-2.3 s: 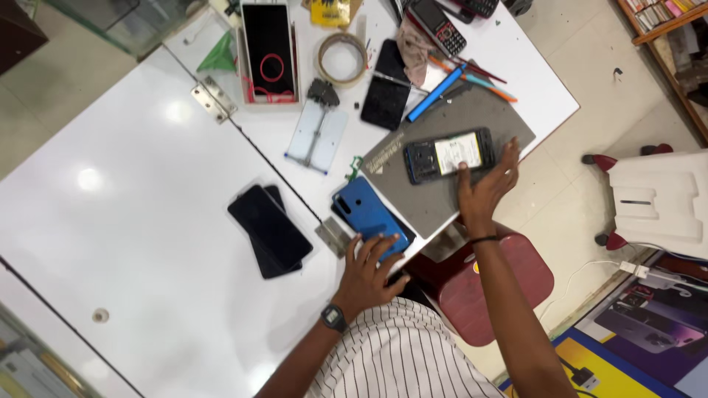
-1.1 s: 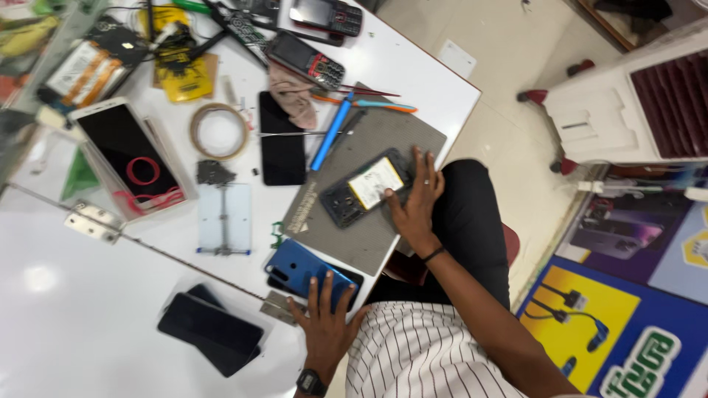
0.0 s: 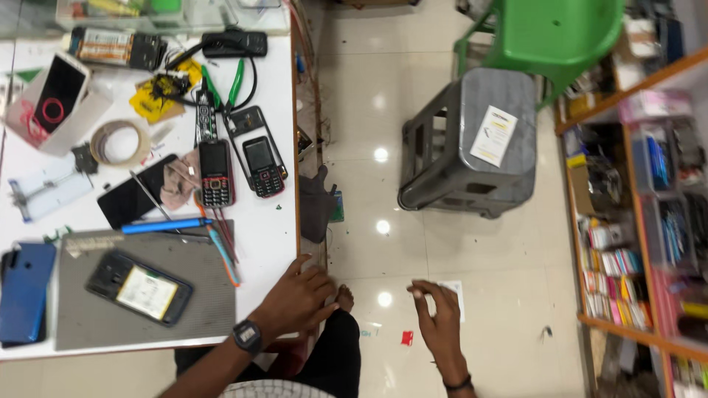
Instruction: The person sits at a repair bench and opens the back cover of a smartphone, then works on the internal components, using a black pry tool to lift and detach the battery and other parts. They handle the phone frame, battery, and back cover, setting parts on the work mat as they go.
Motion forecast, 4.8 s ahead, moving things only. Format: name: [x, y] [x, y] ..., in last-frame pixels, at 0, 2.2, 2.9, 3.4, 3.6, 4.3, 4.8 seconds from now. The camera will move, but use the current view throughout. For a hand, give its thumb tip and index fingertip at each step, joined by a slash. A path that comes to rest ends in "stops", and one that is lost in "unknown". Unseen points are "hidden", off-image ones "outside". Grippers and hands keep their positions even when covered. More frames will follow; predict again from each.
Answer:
white cardboard box of spare parts: hidden [379, 209] [369, 294] [118, 367] [97, 373] [97, 381] [106, 377]
left hand: [332, 311]/[327, 295] [361, 296]/[353, 300] outside/[143, 368] outside/[41, 347] outside/[37, 359] outside/[60, 361] outside/[69, 360]
right hand: [417, 291]/[416, 283] [398, 220]/[396, 215] [400, 360]/[392, 320] [191, 363]/[206, 331] [162, 374]/[168, 364] [156, 334]/[154, 328] [156, 336]/[158, 338]

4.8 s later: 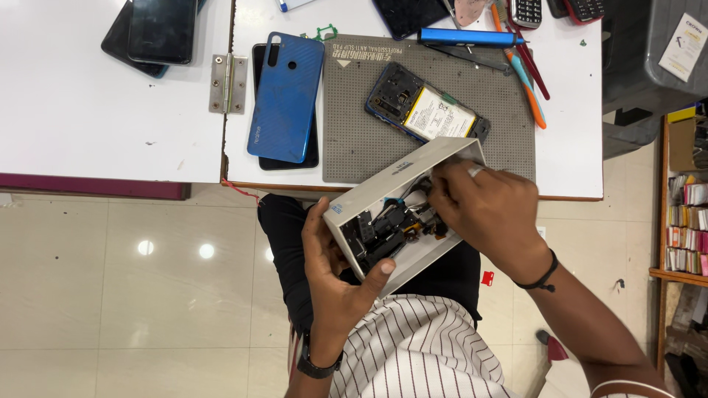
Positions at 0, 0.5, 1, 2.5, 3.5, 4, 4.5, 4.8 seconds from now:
white cardboard box of spare parts: [398, 214] [402, 219] [383, 234] [479, 246] [571, 142] [484, 74] hidden hidden
blue fingerprint sensor with orange flex cable: hidden [484, 172] [427, 93] [408, 91] stops
left hand: [387, 260]/[322, 200] [375, 259]/[316, 203] [346, 272]/[298, 222] [429, 260]/[394, 194] [517, 238]/[521, 229] unknown
right hand: [439, 180]/[448, 180] [500, 172]/[495, 173] [447, 87]/[445, 97] [556, 242]/[541, 199] [607, 164]/[609, 159] [487, 81]/[499, 86] [469, 74]/[466, 79] [498, 140]/[493, 136]

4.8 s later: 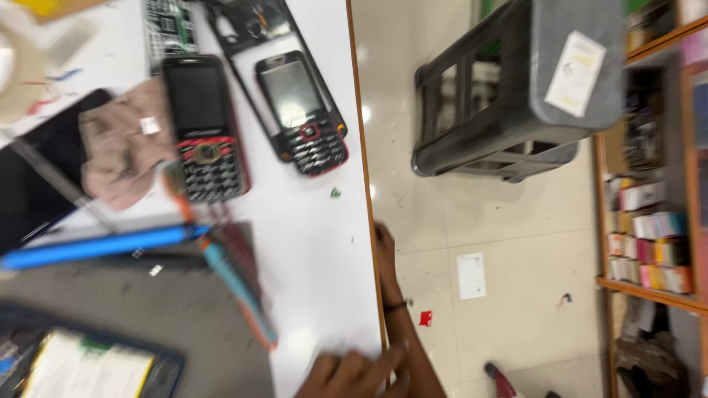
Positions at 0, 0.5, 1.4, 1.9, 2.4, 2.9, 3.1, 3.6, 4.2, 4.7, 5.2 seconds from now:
opened smartphone with exposed battery: [72, 363] [72, 363] [72, 363] [72, 363] [72, 363] [72, 363] [72, 363] [72, 363] [77, 348] [80, 349] [67, 360]
dark plastic phone midframe: [22, 343] [22, 343] [22, 343] [22, 343] [22, 343] [22, 343] [22, 343] [22, 343] [18, 343] [18, 344] [7, 348]
left hand: [383, 392]/[388, 376] outside outside outside outside outside outside outside/[89, 385] outside/[105, 374] [9, 383]/outside [14, 329]/outside
right hand: [360, 224]/[359, 214] [440, 294]/[429, 283] [402, 314]/[421, 290] [434, 374]/[442, 303] [437, 356]/[473, 297] [439, 359]/[434, 296] [428, 349]/[440, 300] [151, 385]/[182, 346] [124, 372]/[139, 306] [129, 370]/[136, 311] [124, 376]/[131, 326]

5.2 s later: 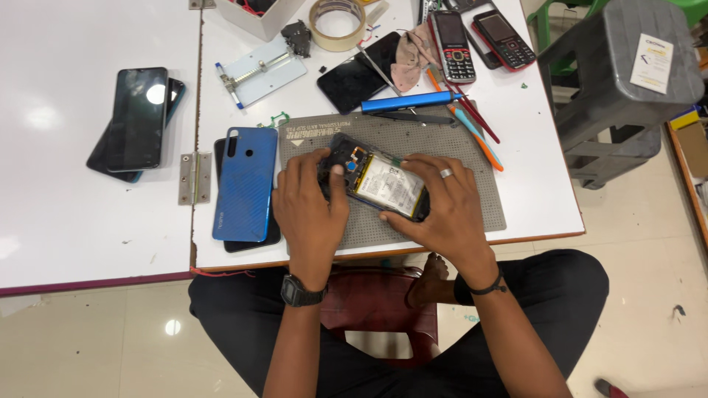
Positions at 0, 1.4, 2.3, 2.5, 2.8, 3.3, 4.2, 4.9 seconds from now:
dark plastic phone midframe: [350, 167] [333, 162] [329, 179] [332, 186] [330, 183] [333, 178] stops
blue fingerprint sensor with orange flex cable: [352, 164] [336, 154] [384, 101] [359, 150] [352, 156] [350, 156] [359, 163] [360, 165]
left hand: [338, 169]/[325, 153] [331, 171]/[312, 152] [309, 194]/[304, 185] [303, 205]/[306, 198] [306, 201]/[309, 194] [314, 197]/[318, 186] stops
right hand: [384, 217]/[407, 167] [346, 147]/[340, 130] [394, 99]/[391, 98] [370, 148]/[367, 146] [362, 156]/[359, 155] [362, 158]/[354, 153] [366, 151]/[363, 145] [369, 156]/[365, 149]

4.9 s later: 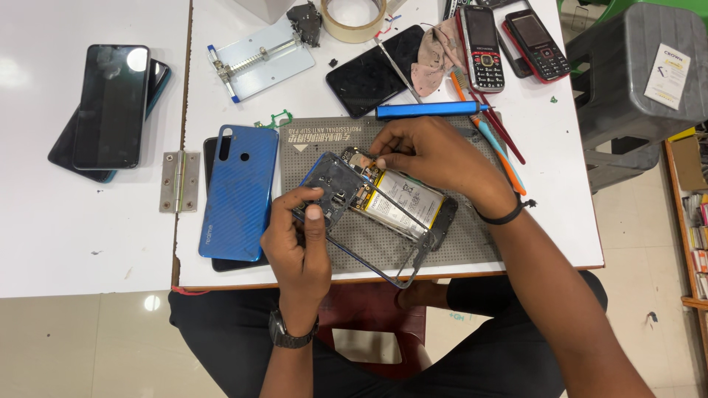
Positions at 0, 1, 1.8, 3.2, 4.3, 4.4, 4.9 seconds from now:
dark plastic phone midframe: [341, 192] [347, 192] [316, 197] [364, 247] stops
left hand: [316, 206]/[319, 194] [319, 206]/[321, 193] [322, 200]/[302, 205] [362, 191]/[362, 177] stops
right hand: [379, 163]/[374, 153] [369, 166]/[360, 161] [372, 161]/[369, 158] [367, 161]/[367, 155] [374, 165]/[364, 158] [374, 166]/[364, 158] [373, 167]/[373, 156]

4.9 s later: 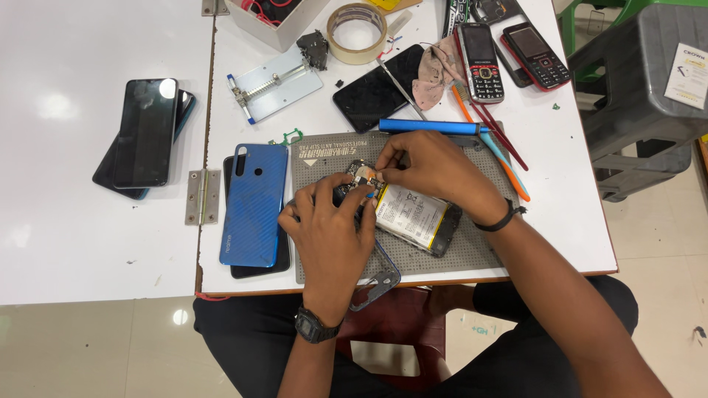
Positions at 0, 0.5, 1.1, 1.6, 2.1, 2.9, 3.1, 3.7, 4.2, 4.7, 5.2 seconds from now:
opened smartphone with exposed battery: [402, 210] [402, 210] [402, 210] [402, 210] [402, 210] [402, 210] [392, 204] [385, 197] [397, 166] [391, 148] [349, 186]
dark plastic phone midframe: [375, 254] [381, 259] [382, 259] [380, 259] [354, 235] [376, 255] [377, 256] [377, 254] [362, 230] [313, 209] [313, 209]
left hand: [370, 205]/[367, 192] [389, 205]/[369, 178] [390, 206]/[370, 179] [391, 219]/[364, 180] [367, 246]/[329, 190] [381, 221]/[350, 182] [368, 215]/[345, 184] [361, 213]/[342, 192] [347, 197]/[344, 177] [410, 226]/[353, 174] [362, 210]/[356, 188]
right hand: [381, 178]/[381, 169] [384, 180]/[383, 171] [389, 180]/[390, 173] [388, 181]/[386, 174] [387, 179]/[388, 172] [397, 223]/[397, 161] [402, 242]/[391, 164] [390, 235]/[397, 170] [398, 203]/[414, 136] [387, 182]/[409, 113] [401, 188]/[390, 147]

